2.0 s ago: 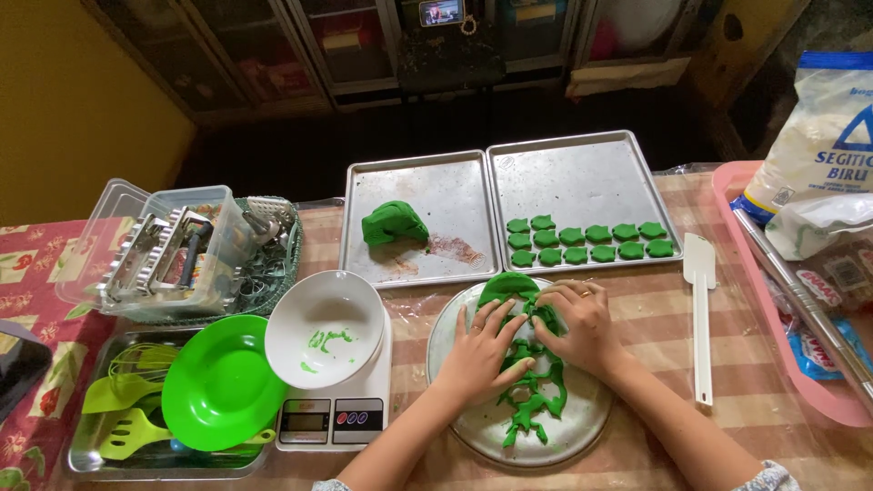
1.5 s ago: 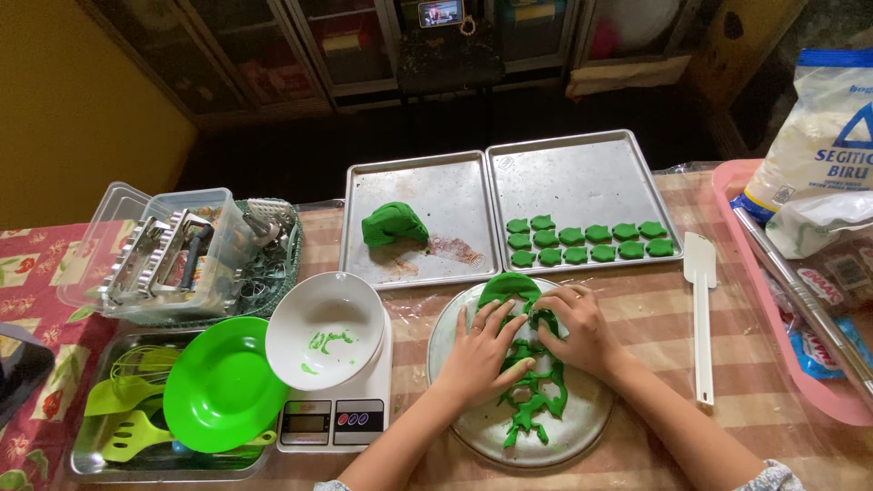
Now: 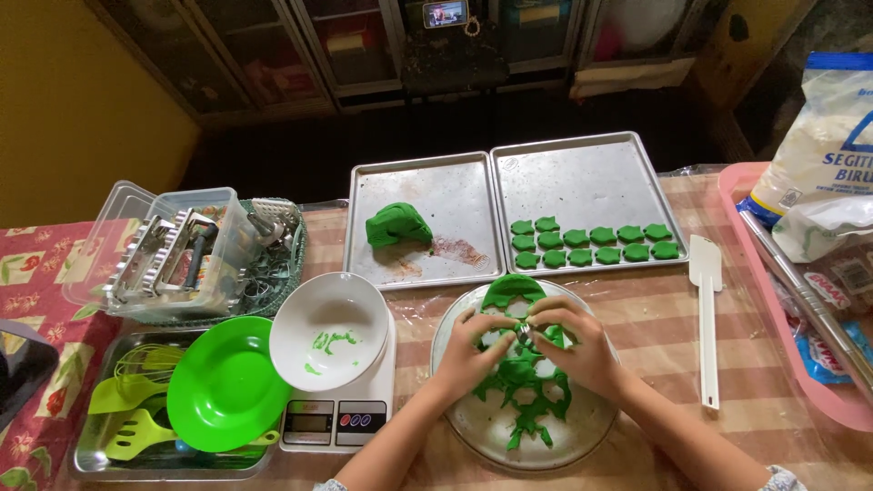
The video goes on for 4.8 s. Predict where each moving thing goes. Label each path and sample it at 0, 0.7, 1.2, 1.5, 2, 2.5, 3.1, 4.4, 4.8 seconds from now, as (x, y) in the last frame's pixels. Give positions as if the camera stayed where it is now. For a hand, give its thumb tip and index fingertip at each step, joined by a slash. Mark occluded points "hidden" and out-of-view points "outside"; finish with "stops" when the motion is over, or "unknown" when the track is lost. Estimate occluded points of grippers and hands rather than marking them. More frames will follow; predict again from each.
small green dough cutout: (521, 336) (496, 317) (512, 325) stops
small metal cookie cutter: (522, 330) (522, 363) (516, 370) stops
left hand: (516, 335)/(519, 322) (496, 321)/(491, 296) (509, 330)/(504, 315) (513, 331)/(508, 308) (511, 329)/(505, 309) stops
right hand: (528, 331)/(527, 321) (522, 351)/(521, 327) (520, 344)/(525, 313) (521, 339)/(520, 315) (525, 329)/(519, 325) (522, 333)/(520, 320) (525, 329)/(521, 326) (524, 331)/(522, 329) (524, 336)/(522, 333)

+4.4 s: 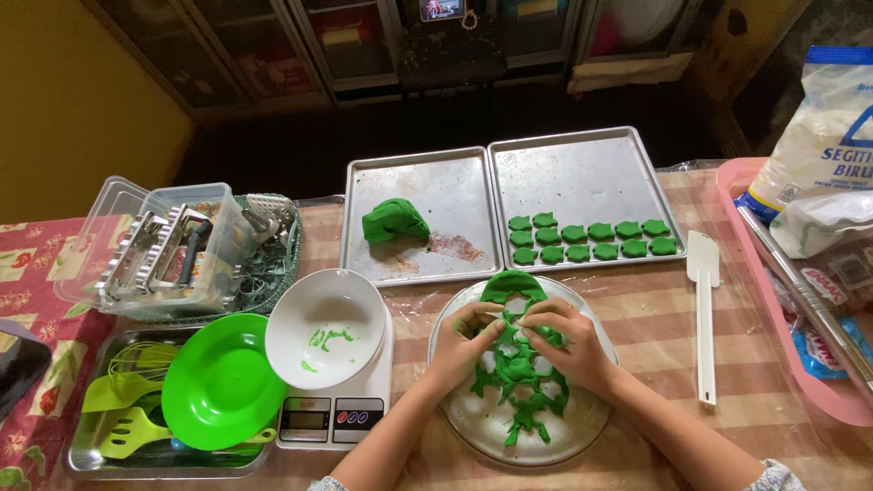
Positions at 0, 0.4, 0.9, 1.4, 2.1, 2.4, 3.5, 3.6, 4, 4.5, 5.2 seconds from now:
right hand: (523, 328)/(520, 325) (522, 332)/(520, 329) (525, 327)/(521, 326) (523, 330)/(522, 328) (529, 332)/(526, 332) (530, 332)/(525, 330) (520, 331)/(519, 320) (516, 336)/(518, 322) stops

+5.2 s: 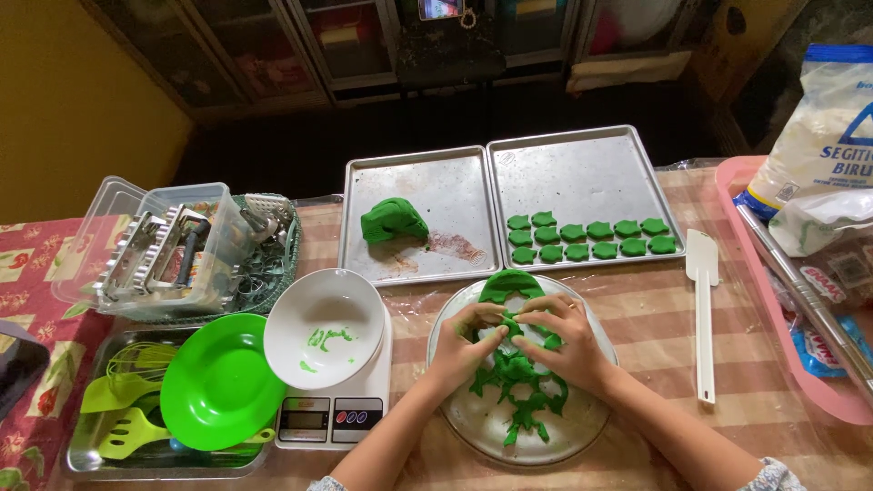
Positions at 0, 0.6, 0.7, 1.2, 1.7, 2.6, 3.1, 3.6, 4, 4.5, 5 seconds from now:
right hand: (513, 339)/(515, 322) (520, 328)/(520, 329) (522, 328)/(520, 328) (521, 331)/(519, 329) (523, 334)/(519, 331) (525, 333)/(515, 322) (530, 327)/(521, 321) (524, 334)/(514, 323) stops

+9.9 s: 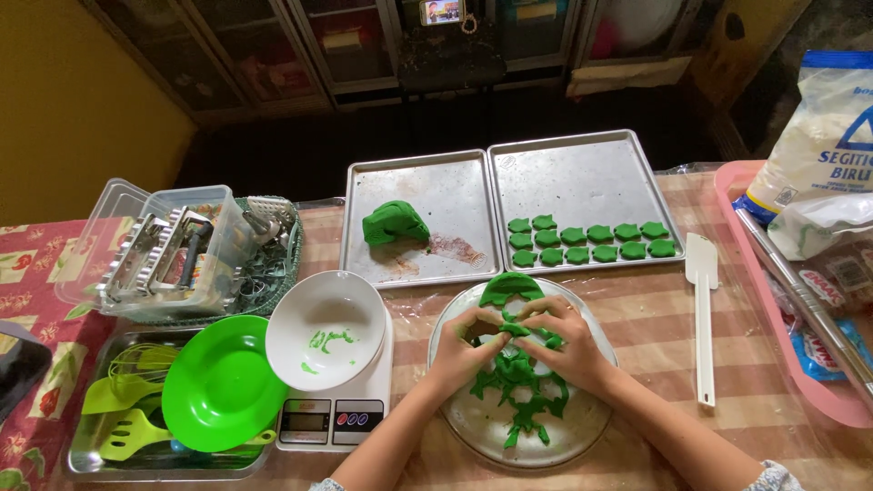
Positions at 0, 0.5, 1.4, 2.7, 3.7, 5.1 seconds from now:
left hand: (509, 337)/(505, 318) (511, 332)/(510, 321) (514, 340)/(509, 310) (513, 341)/(512, 312) (504, 328)/(501, 307) (516, 349)/(518, 304)

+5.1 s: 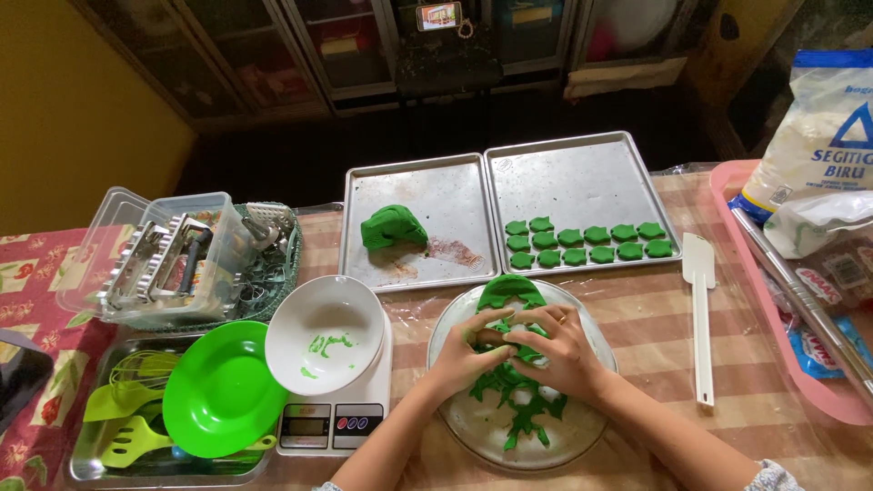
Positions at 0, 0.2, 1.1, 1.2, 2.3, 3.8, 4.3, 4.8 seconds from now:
left hand: (514, 351)/(515, 306) (514, 351)/(515, 304) (509, 342)/(508, 310) (509, 341)/(509, 310) (497, 327)/(502, 307) (504, 334)/(508, 313) (504, 328)/(503, 306) (511, 338)/(506, 314)
right hand: (509, 347)/(502, 337) (511, 349)/(503, 337) (510, 348)/(509, 331) (510, 347)/(509, 330) (511, 345)/(511, 333) (515, 340)/(511, 339) (523, 330)/(523, 320) (511, 338)/(517, 335)

